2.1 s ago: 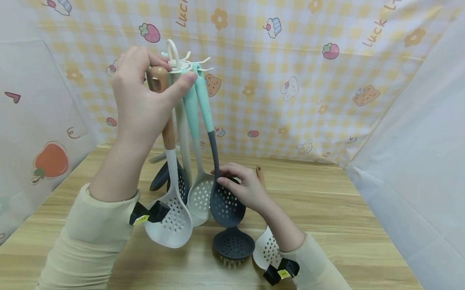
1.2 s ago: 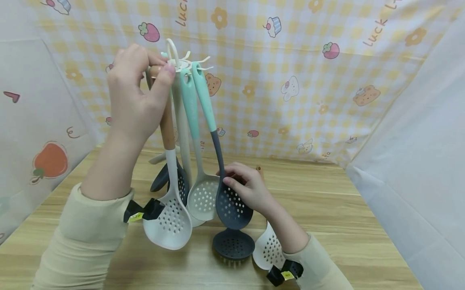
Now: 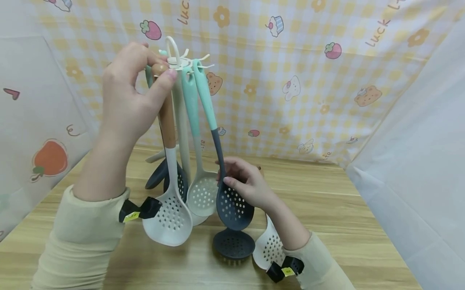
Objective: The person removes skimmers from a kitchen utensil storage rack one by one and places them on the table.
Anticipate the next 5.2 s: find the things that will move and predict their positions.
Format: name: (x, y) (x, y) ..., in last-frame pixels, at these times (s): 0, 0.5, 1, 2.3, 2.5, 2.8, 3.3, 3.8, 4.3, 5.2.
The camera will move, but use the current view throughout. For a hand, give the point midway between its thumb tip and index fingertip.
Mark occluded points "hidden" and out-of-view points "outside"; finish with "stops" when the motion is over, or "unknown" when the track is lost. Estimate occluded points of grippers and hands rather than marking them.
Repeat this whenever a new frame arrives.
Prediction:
dark gray skimmer with mint handle: (221, 163) (222, 163) (224, 162) (269, 165) (278, 166) (295, 172) (307, 183) (310, 191) (316, 197) (309, 205)
right hand: (217, 172) (219, 166) (223, 163) (265, 168) (274, 170) (290, 178) (304, 188) (308, 195) (314, 200) (308, 211)

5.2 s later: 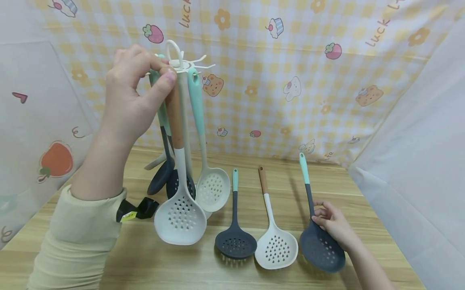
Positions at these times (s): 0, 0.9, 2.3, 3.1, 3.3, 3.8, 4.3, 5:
dark gray skimmer with mint handle: (311, 205) (307, 209) (302, 211) stops
right hand: (311, 211) (305, 215) (302, 217) (300, 212) (300, 211) (300, 212) (302, 208) (290, 188)

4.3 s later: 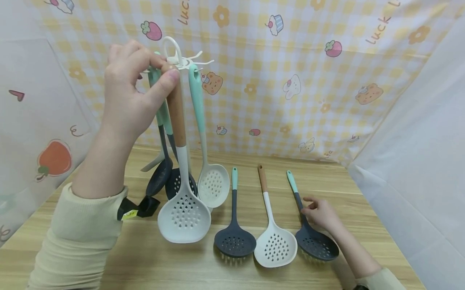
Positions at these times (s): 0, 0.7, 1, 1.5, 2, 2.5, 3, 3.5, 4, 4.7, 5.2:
cream skimmer with mint handle: (205, 150) (205, 150) (205, 150) (205, 150) (205, 150) (205, 150) (206, 151) (209, 155) (216, 153) (223, 154) (233, 153)
right hand: (302, 206) (290, 187) (282, 178) (262, 164) (231, 158) (208, 148) (203, 146) (204, 151) (210, 149) (218, 150) (228, 149)

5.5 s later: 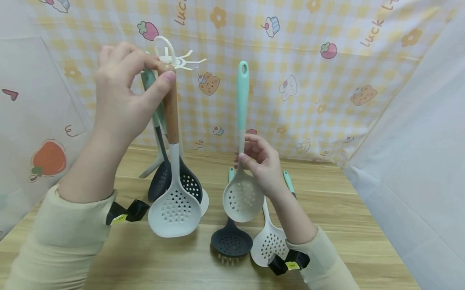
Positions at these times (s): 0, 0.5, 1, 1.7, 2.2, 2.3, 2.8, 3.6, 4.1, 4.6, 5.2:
cream skimmer with mint handle: (241, 153) (257, 158) (279, 167) (309, 179) (321, 184) (323, 185) (335, 190) (352, 200) (352, 205) (346, 210) (341, 212)
white rotating utensil rack: (179, 131) (180, 131) (180, 130) (180, 131) (181, 130) (181, 130) (175, 137) (178, 145) (179, 145) (177, 141) (176, 140)
left hand: (163, 72) (161, 72) (147, 62) (153, 61) (153, 62) (153, 63) (157, 64) (161, 65) (160, 59) (164, 65) (154, 68)
right hand: (237, 147) (252, 151) (276, 160) (305, 172) (318, 176) (321, 177) (332, 180) (348, 189) (349, 194) (344, 199) (338, 204)

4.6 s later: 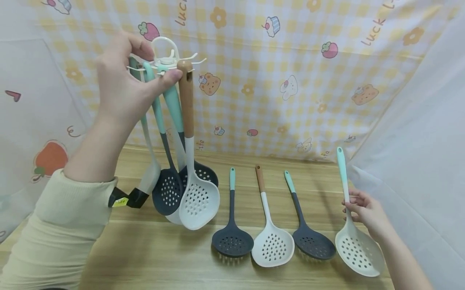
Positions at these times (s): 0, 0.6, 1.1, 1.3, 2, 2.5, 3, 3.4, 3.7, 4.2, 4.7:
cream skimmer with mint handle: (348, 209) (342, 212) (337, 212) (337, 213) (334, 213) stops
left hand: (164, 66) (154, 68) stops
right hand: (345, 199) (339, 203) (333, 205) (333, 206) (327, 207) stops

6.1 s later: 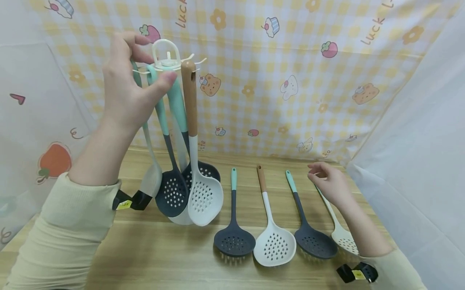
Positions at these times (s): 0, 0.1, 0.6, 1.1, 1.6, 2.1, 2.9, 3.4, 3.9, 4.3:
white skimmer with wooden handle: (194, 153) (194, 153) (194, 153) (194, 153) (194, 153) (194, 153) (194, 153) (194, 153) (201, 145) (203, 146)
white rotating utensil rack: (179, 137) (179, 137) (179, 136) (179, 135) (181, 134) (184, 134) stops
right hand: (307, 170) (305, 168) (290, 163) (272, 164) (252, 162) (236, 157) (216, 144) (206, 141) (198, 144) (199, 145)

